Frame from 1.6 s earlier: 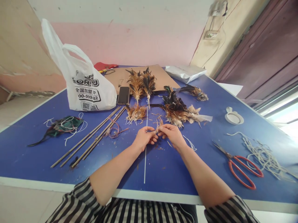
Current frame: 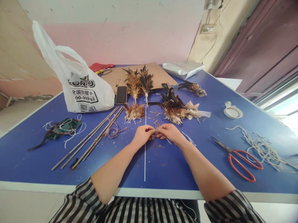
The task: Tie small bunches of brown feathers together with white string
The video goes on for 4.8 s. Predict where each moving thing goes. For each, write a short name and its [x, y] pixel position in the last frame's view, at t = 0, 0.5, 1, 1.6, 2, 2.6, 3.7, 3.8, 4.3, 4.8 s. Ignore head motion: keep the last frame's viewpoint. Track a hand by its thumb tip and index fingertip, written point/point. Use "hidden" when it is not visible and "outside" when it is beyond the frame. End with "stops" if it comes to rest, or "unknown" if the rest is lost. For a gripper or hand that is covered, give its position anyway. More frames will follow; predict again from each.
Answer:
right hand: [157, 130]/[158, 132] [158, 130]/[158, 132] [158, 131]/[159, 132] [158, 131]/[157, 132] [160, 134]/[159, 133] [161, 140]/[160, 141] [158, 135]/[154, 132] [158, 136]/[154, 133] [159, 135]/[155, 134] [162, 135]/[161, 134]

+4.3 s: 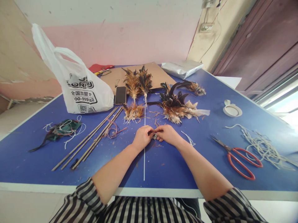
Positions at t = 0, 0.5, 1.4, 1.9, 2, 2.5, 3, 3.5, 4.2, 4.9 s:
small brown feather bunch with white string: [156, 136] [156, 134] [156, 134] [162, 132] [162, 132] [135, 111] [133, 113] hidden hidden hidden
left hand: [154, 133]/[155, 133] [152, 134]/[152, 135] [148, 135]/[149, 136] [155, 132]/[153, 132] [156, 136]/[155, 135] [133, 116]/[132, 116] [129, 119]/[126, 118] [169, 126]/[167, 127] [158, 124]/[158, 125] [158, 125]/[158, 126]
right hand: [158, 134]/[154, 133] [162, 135]/[160, 133] [165, 135]/[163, 136] [179, 113]/[178, 111] [180, 112]/[179, 111] [177, 114]/[177, 112] [181, 113]/[181, 111] [185, 115]/[184, 115] [177, 121]/[176, 122] [173, 119]/[173, 121]

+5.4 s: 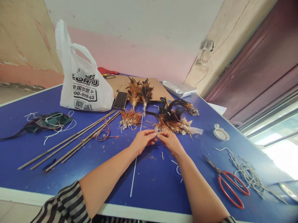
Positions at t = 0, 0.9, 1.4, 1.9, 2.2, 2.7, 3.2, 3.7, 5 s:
small tuft of tan and brown feathers: [158, 129] [152, 123] [153, 129] [154, 129] [155, 130] [157, 130] [156, 128] stops
left hand: [157, 135]/[157, 132] [155, 128]/[154, 128] [155, 135]/[153, 133] [157, 134]/[156, 134] [157, 135]/[157, 135] [158, 138]/[156, 136] [156, 136]/[154, 135] [157, 137]/[157, 136] [155, 135]/[155, 134]
right hand: [158, 135]/[157, 137] [169, 131]/[168, 130] [165, 134]/[166, 136] [161, 132]/[162, 134] [158, 135]/[159, 135] [158, 135]/[158, 136] [161, 133]/[161, 128] [163, 130]/[164, 134] [160, 131]/[161, 133]

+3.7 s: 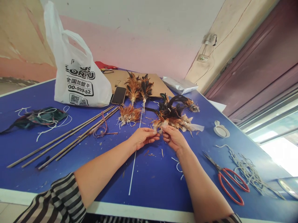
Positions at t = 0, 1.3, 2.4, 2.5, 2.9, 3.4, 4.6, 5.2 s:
small tuft of tan and brown feathers: [157, 126] [156, 124] [155, 123] [156, 123] [158, 125] [157, 126] [152, 125] [141, 120]
left hand: [157, 133]/[157, 133] [155, 132]/[154, 130] [156, 132]/[154, 129] [156, 131]/[153, 129] [158, 134]/[155, 132] [159, 136]/[158, 137] [154, 130]/[153, 130] [145, 121]/[145, 123]
right hand: [163, 127]/[164, 130] [160, 128]/[161, 130] [159, 128]/[159, 128] [158, 129]/[157, 130] [157, 129]/[157, 131] [157, 132]/[155, 131] [155, 134]/[157, 127] [156, 119]/[154, 120]

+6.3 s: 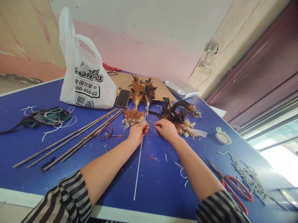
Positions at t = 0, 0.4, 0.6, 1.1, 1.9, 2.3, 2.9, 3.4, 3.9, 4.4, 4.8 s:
small tuft of tan and brown feathers: [144, 123] [144, 122] [146, 123] [157, 128] [154, 124] [155, 124] [149, 122] [150, 122] [151, 123] [154, 127] [151, 125]
left hand: [148, 124]/[148, 125] [149, 123]/[148, 125] [150, 126]/[151, 127] [160, 132]/[161, 132] [157, 128]/[158, 128] [158, 129]/[158, 129] [153, 126]/[153, 128] [154, 127]/[154, 129] [155, 128]/[155, 130] [159, 132]/[159, 132] [155, 129]/[155, 129]
right hand: [157, 126]/[155, 126] [154, 124]/[154, 125] [158, 121]/[157, 121] [168, 127]/[166, 125] [162, 132]/[160, 128] [163, 130]/[162, 129] [170, 126]/[168, 125] [173, 130]/[172, 131] [170, 125]/[171, 128] [165, 127]/[165, 128] [162, 127]/[163, 128]

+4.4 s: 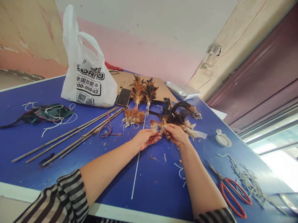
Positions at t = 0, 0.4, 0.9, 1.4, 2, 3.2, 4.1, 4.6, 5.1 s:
left hand: [159, 132]/[159, 132] [155, 129]/[155, 129] [153, 127]/[154, 127] [153, 130]/[154, 128] [157, 131]/[157, 132] [159, 135]/[159, 135] [159, 134]/[159, 135] [157, 131]/[158, 131] [158, 131]/[158, 134]
right hand: [165, 127]/[165, 128] [162, 127]/[163, 128] [160, 129]/[161, 130] [158, 131]/[157, 129] [163, 127]/[162, 127] [159, 128]/[160, 129] [159, 128]/[158, 126] [156, 133]/[156, 121] [161, 126]/[161, 122]

